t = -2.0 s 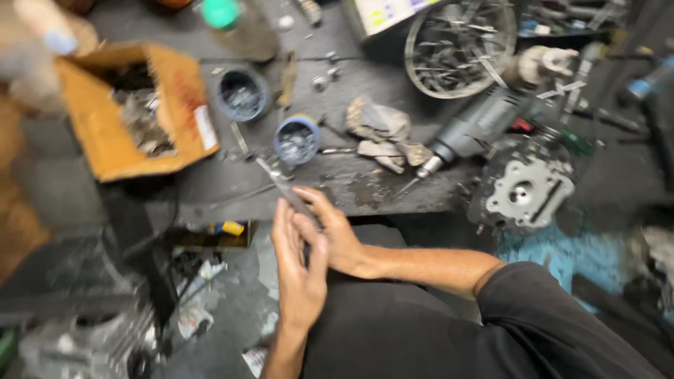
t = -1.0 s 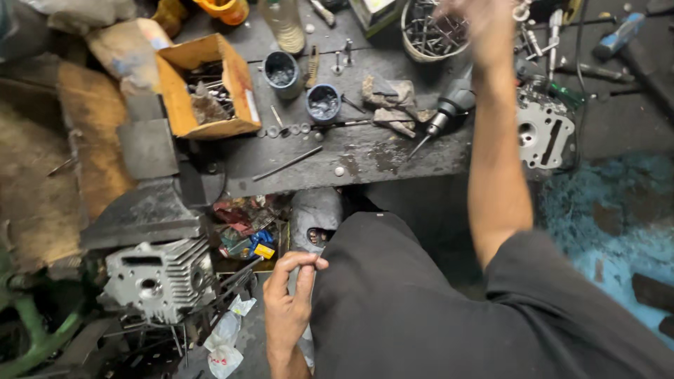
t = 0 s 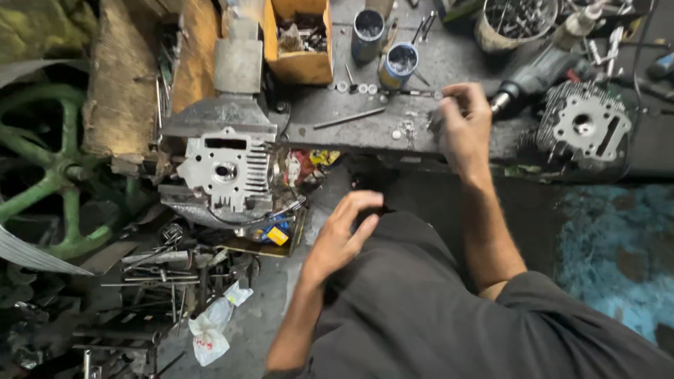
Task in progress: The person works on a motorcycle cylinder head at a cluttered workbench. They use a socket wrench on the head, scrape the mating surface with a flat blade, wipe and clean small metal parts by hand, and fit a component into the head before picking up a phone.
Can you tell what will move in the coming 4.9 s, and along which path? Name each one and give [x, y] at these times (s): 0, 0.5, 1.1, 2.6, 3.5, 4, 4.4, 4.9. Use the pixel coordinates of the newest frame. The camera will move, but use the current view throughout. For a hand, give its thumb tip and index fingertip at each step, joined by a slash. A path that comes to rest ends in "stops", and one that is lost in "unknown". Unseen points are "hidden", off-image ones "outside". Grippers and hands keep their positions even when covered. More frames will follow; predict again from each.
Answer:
dirty grey rag: [448, 114] [351, 240] [229, 167] [259, 123] [238, 153] [218, 148] [213, 159] [214, 154]
left hand: [378, 221]/[378, 203] [342, 245]/[331, 223] [304, 239]/[306, 230] [259, 237]/[261, 229] [257, 231]/[259, 225] [238, 235]/[240, 229] [216, 234]/[221, 226] [218, 234]/[221, 228]
right hand: [442, 107]/[441, 98] [384, 247]/[378, 237] [275, 183]/[246, 173] [257, 109]/[264, 107] [277, 135]/[233, 134] [266, 142]/[239, 133] [263, 154]/[251, 153] [289, 151]/[245, 166]

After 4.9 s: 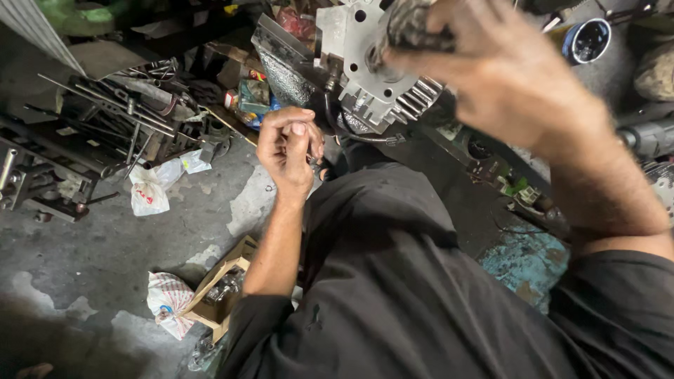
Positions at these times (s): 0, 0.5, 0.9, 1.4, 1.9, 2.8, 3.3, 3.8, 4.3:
dirty grey rag: [413, 27] [402, 38] [451, 68] [383, 218] [526, 155] [399, 61] [395, 22] [413, 154] hidden
left hand: [302, 122]/[306, 115] [297, 131]/[303, 124] [292, 145]/[296, 137] [376, 208]/[366, 194] [389, 192]/[394, 171] [389, 190]/[391, 184] [401, 195]/[409, 187] [390, 180]/[390, 164] [360, 195]/[354, 186]
right hand: [472, 81]/[408, 65] [442, 71]/[425, 52] [445, 20]/[428, 25] [399, 209]/[393, 185] [505, 187]/[499, 160] [447, 86]/[417, 68] [419, 76]/[414, 61] [454, 186]/[423, 170] [435, 182]/[428, 159]

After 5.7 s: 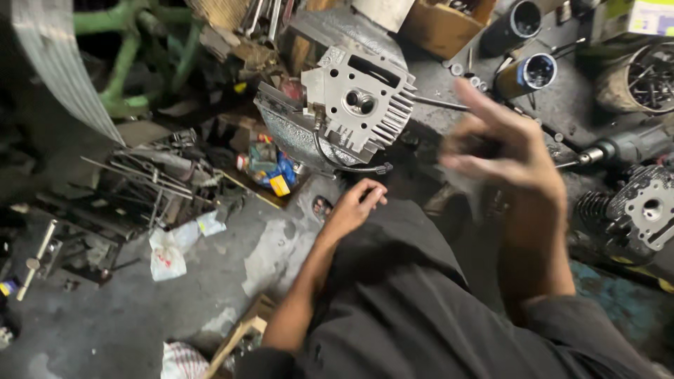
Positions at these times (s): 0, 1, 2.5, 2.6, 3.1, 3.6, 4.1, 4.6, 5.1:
dirty grey rag: [469, 174] [494, 217] [666, 86] [670, 85] [648, 113] [648, 113] [648, 113] [575, 143] [557, 150]
steel engine valve: [534, 100] [534, 100] [534, 100] [534, 100] [537, 94] [592, 99] [593, 129] [596, 153] [549, 157]
left hand: [381, 191]/[385, 191] [374, 193]/[404, 198] [576, 156]/[579, 142] [570, 146]/[575, 129] [520, 128]/[524, 118] [604, 130]/[612, 106] [595, 146]/[621, 144] [577, 169]/[586, 163] [526, 180]/[535, 183]
right hand: [451, 165]/[460, 103] [414, 198]/[400, 164] [579, 135]/[583, 98] [575, 112]/[586, 83] [529, 97]/[528, 83] [569, 116]/[568, 117] [568, 129]/[560, 135] [540, 166]/[556, 142] [518, 170]/[512, 151]

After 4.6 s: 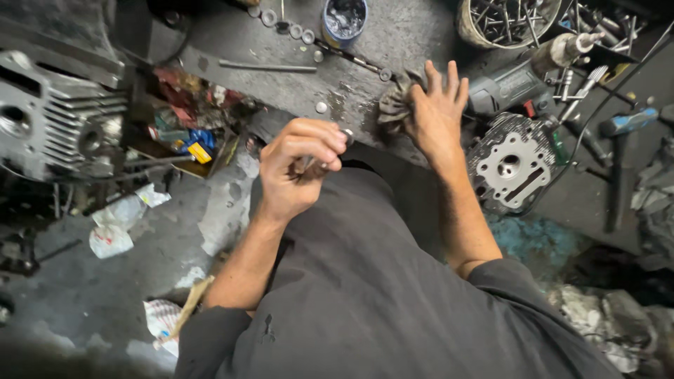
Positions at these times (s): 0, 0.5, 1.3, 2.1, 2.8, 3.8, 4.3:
dirty grey rag: [399, 102] [264, 150] [106, 210] [160, 212] [179, 171] [282, 132] [268, 133]
steel engine valve: [343, 139] [235, 167] [179, 185] [161, 194] [219, 155] [351, 127] [281, 132]
left hand: [345, 153]/[331, 152] [247, 186]/[224, 200] [192, 205]/[191, 204] [128, 207]/[122, 185] [223, 172]/[201, 143] [291, 173]/[287, 160] [275, 190]/[273, 179]
right hand: [403, 121]/[413, 92] [312, 150]/[307, 127] [212, 184]/[194, 157] [231, 204]/[224, 184] [280, 142]/[287, 129] [361, 120]/[344, 106] [329, 129]/[326, 111]

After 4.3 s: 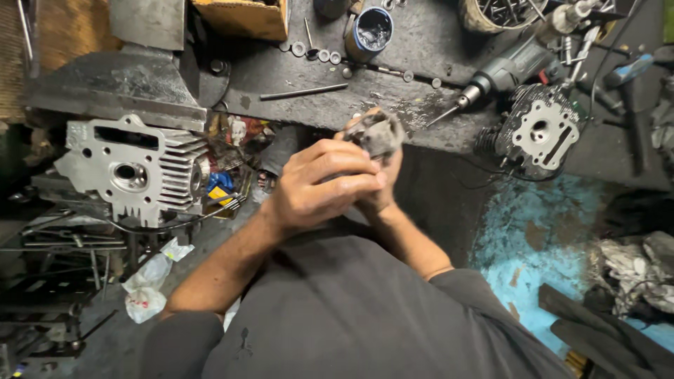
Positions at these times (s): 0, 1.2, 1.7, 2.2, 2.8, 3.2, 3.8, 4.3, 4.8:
dirty grey rag: [377, 133] [420, 73] stops
steel engine valve: [358, 138] [129, 146] [132, 169] [130, 165] [127, 168] [281, 153] [287, 156] [293, 143] [314, 164]
left hand: [368, 189]/[376, 175] [169, 187]/[135, 200] [153, 175]/[129, 203] [157, 168]/[128, 193] [157, 180]/[147, 187] [272, 179]/[261, 179] [283, 167]/[275, 170] [294, 165]/[272, 175] [312, 180]/[276, 175]
right hand: [383, 131]/[375, 116] [400, 30]/[396, 19] outside outside [359, 38]/[323, 1] [379, 108]/[281, 91] [370, 195]/[310, 112] [326, 211]/[318, 114] [389, 176]/[341, 101]

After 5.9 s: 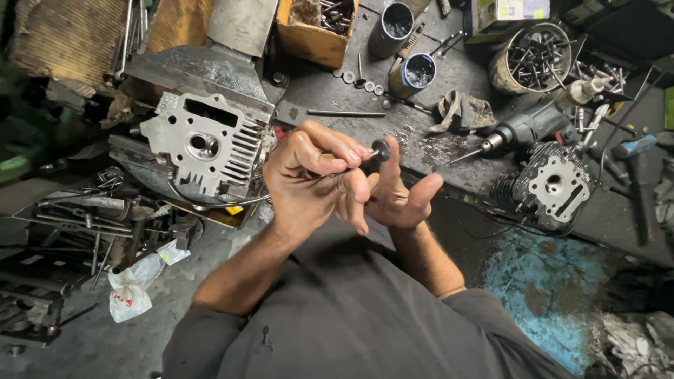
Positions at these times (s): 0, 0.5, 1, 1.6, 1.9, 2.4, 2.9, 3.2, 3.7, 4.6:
steel engine valve: [373, 154] [347, 155] [211, 115] [203, 144] [205, 144] [199, 149] [203, 147] [202, 147] [213, 150] [211, 154]
left hand: [365, 175]/[335, 169] [341, 188]/[350, 188] [221, 208]/[193, 228] [207, 221]/[175, 233] [214, 216]/[182, 225] [219, 226]/[188, 236] [220, 224]/[194, 231] [207, 227]/[182, 232] [200, 223]/[176, 227] [257, 196]/[204, 156]
right hand: [446, 178]/[393, 138] [353, 167]/[354, 149] [219, 119]/[216, 94] [219, 143]/[187, 133] [235, 152]/[185, 140] [228, 163]/[189, 145] [229, 140]/[192, 144] [229, 136]/[191, 140] [280, 134]/[229, 139] [291, 157]/[275, 147]

